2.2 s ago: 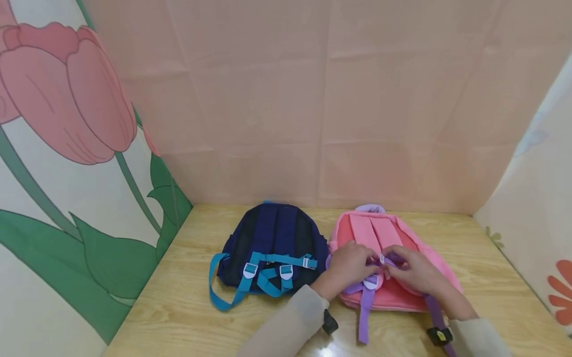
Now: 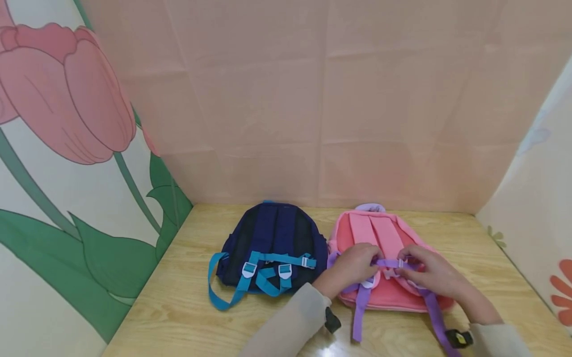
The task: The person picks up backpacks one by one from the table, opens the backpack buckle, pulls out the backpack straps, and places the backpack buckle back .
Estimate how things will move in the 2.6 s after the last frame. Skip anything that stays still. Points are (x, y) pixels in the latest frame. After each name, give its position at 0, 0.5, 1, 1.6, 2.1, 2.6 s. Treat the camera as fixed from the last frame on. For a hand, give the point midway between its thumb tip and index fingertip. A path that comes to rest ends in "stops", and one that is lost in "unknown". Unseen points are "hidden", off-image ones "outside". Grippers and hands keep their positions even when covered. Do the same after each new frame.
right hand: (409, 267) (417, 269) (426, 266) (434, 265) (438, 265) (440, 268)

